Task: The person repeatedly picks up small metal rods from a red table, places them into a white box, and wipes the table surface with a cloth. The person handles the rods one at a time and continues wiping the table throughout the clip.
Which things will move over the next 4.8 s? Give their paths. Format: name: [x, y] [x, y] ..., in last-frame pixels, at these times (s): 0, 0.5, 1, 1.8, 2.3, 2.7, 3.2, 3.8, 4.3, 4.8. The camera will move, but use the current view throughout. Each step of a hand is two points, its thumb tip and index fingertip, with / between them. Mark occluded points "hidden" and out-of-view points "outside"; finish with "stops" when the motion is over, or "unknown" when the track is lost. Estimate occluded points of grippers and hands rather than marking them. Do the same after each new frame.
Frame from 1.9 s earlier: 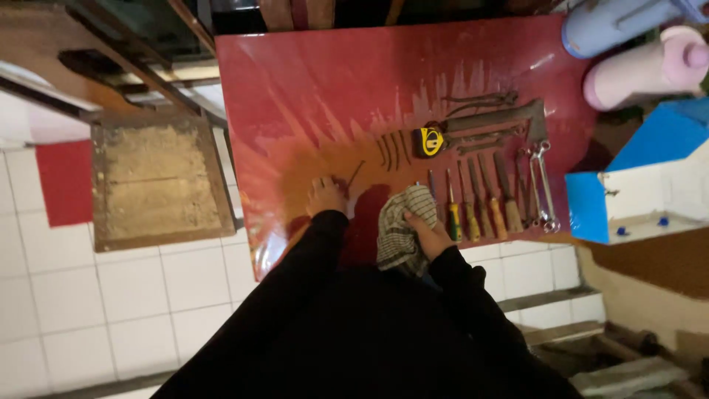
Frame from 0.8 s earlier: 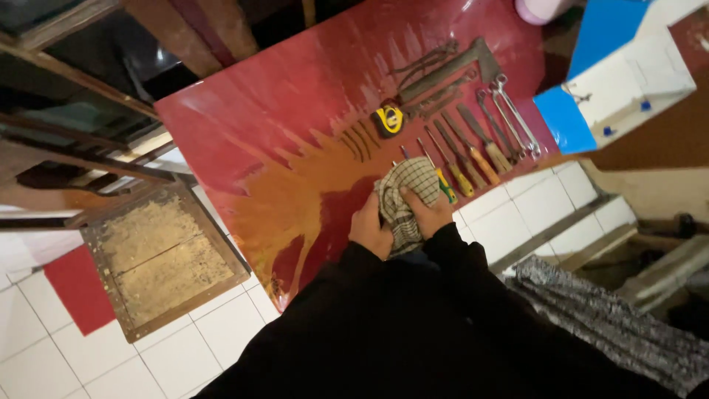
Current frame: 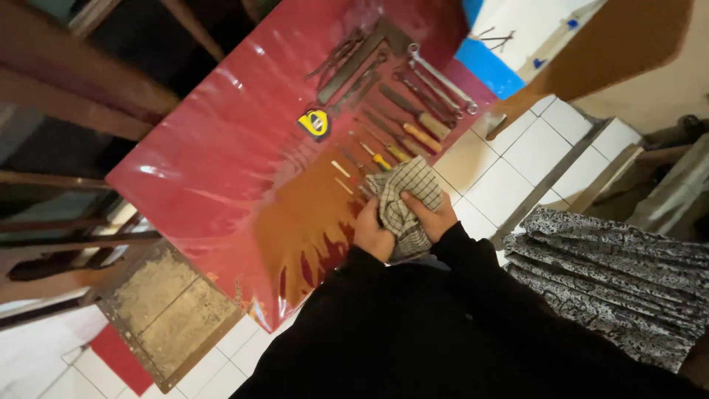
checkered cloth: [405, 205] [528, 224] [621, 193] [650, 49] [598, 35] [605, 17] outside [596, 63] [555, 117] [452, 169]
small dark metal rod: hidden hidden [518, 175] [527, 82] [532, 33] stops
left hand: [395, 213]/[391, 192] [528, 193]/[520, 196] [597, 173]/[600, 173] outside outside outside outside [584, 79]/[574, 68] [498, 179]/[490, 168] [455, 203]/[452, 199]
right hand: [405, 197]/[401, 187] [524, 222]/[518, 205] [617, 192]/[608, 177] [648, 39]/[634, 44] outside/[602, 12] outside outside [599, 74]/[575, 54] [559, 128]/[534, 106] [453, 174]/[432, 163]

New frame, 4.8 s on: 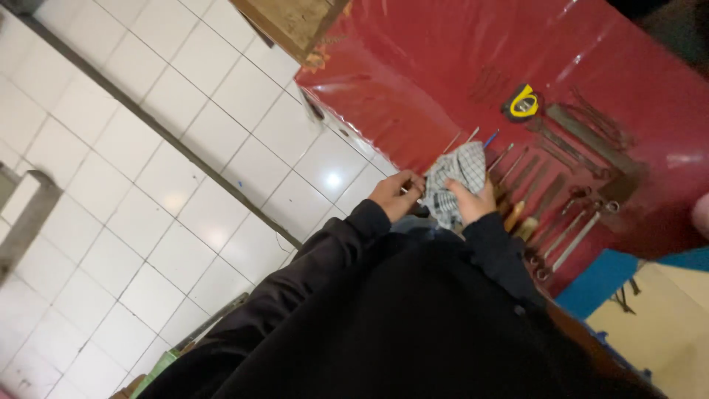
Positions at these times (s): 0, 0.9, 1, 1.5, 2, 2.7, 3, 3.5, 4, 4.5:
checkered cloth: [454, 183] [462, 151] [456, 155] [438, 149] [430, 104] [409, 111] [401, 173] [415, 252] [429, 362] outside
small bent dark metal rod: [474, 84] [474, 84] [474, 84] [429, 63] hidden hidden hidden [427, 223] [457, 335] hidden
left hand: [418, 189]/[422, 187] [410, 69]/[403, 54] [421, 66]/[415, 48] [428, 75]/[424, 82] [414, 77]/[422, 73] [398, 117]/[409, 122] [387, 171]/[387, 174] [432, 232]/[434, 231] [460, 353]/[446, 336] outside
right hand: [449, 182]/[457, 163] [464, 147]/[477, 142] [456, 151]/[470, 152] [435, 147]/[452, 146] [440, 97]/[447, 101] [413, 100]/[423, 100] [406, 163]/[413, 163] [410, 243]/[429, 243] [428, 356]/[436, 349] outside

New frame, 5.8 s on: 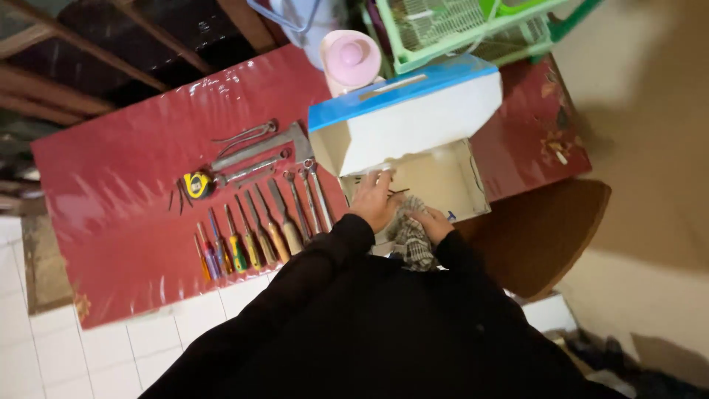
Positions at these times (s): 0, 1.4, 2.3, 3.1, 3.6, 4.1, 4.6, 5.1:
checkered cloth: [412, 233] [229, 351] [325, 317] [414, 256] [409, 242] [293, 231] [198, 309] [116, 345]
small bent dark metal rod: hidden hidden [293, 306] [391, 234] [380, 219] [334, 227] [285, 236] [285, 236]
left hand: [399, 191]/[395, 180] [204, 337]/[206, 328] [276, 324]/[282, 317] [381, 244]/[381, 238] [379, 232]/[379, 230] [293, 260]/[296, 249] [199, 351]/[193, 330] [97, 387]/[95, 374]
right hand: [412, 211]/[405, 212] [219, 325]/[224, 323] [336, 282]/[349, 262] [391, 238]/[407, 238] [405, 212]/[394, 220] [304, 209]/[281, 205] [213, 286]/[205, 285] [121, 317]/[121, 312]

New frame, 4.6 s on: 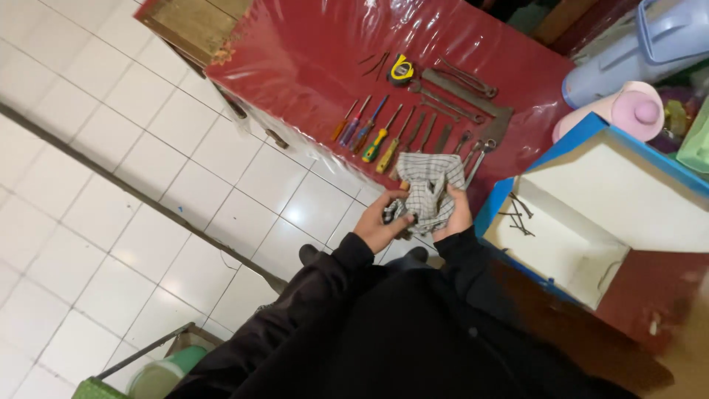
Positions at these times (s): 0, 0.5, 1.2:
checkered cloth: [427, 191] [351, 153] [351, 91]
left hand: [412, 221]/[409, 200] [314, 166]/[316, 156] [323, 112]/[329, 107]
right hand: [450, 187]/[436, 178] [379, 140]/[364, 133] [377, 72]/[366, 69]

